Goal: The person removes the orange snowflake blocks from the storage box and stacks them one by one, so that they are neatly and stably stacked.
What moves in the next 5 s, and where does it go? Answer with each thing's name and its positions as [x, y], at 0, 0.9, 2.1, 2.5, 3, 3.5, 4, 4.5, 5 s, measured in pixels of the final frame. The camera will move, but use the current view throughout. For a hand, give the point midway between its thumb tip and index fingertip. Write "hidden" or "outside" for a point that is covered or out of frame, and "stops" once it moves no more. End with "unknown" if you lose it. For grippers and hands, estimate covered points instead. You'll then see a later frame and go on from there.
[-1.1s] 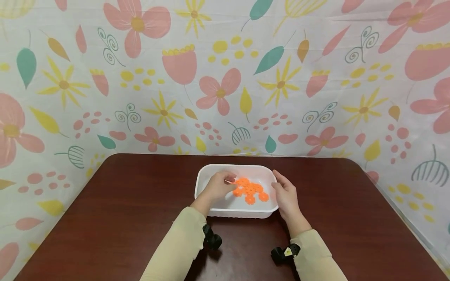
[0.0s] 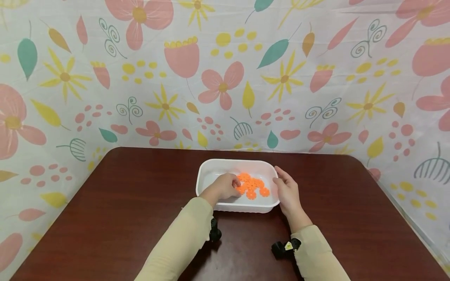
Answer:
orange snowflake block: [240, 189] [240, 189] [232, 180] [225, 178] [215, 174] [203, 171] [195, 172] [193, 174] [186, 176]
left hand: [248, 192] [246, 186] [237, 178] [230, 175] [220, 172] [208, 169] [200, 171] [197, 174] [191, 176]

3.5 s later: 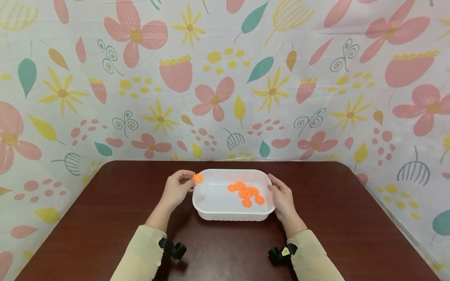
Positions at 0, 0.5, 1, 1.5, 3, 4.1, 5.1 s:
orange snowflake block: [198, 179] [190, 180] [188, 183] [181, 185] [173, 194] stops
left hand: [203, 177] [195, 179] [192, 183] [185, 185] [177, 192] [191, 182] [216, 180]

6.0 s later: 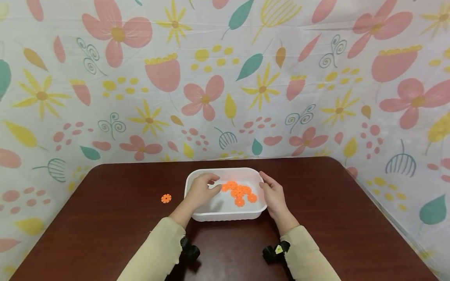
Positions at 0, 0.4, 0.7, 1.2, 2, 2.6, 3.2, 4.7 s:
orange snowflake block: hidden hidden hidden hidden [234, 189] [235, 190] [236, 190] [216, 181]
left hand: [228, 182] [235, 181] [241, 182] [243, 183] [244, 191] [244, 193] [241, 188] [222, 181]

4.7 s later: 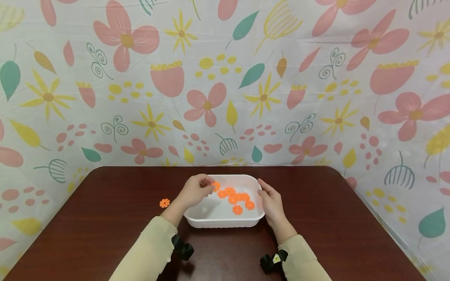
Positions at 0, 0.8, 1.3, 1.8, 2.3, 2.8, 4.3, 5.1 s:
orange snowflake block: [216, 186] [200, 183] [188, 181] [179, 186] [173, 189] [166, 193] [164, 200] [164, 202]
left hand: [222, 186] [206, 182] [194, 179] [184, 184] [178, 187] [171, 190] [168, 197] [169, 188]

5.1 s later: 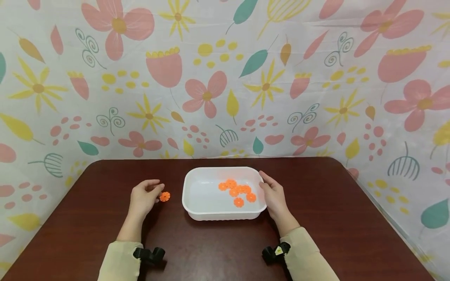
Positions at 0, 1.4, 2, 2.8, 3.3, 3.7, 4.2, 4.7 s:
left hand: [169, 183] [205, 178] [226, 182] [248, 190] [248, 198] [248, 202] [247, 205] [246, 205]

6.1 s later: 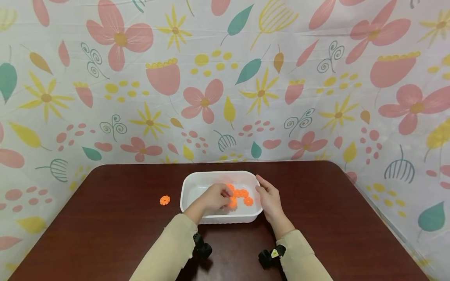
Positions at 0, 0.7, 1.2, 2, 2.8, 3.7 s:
orange snowflake block: [232, 203] [225, 197] [218, 192] [203, 187] [189, 183] [166, 185]
left hand: [239, 200] [230, 194] [223, 190] [208, 185] [194, 182] [170, 184]

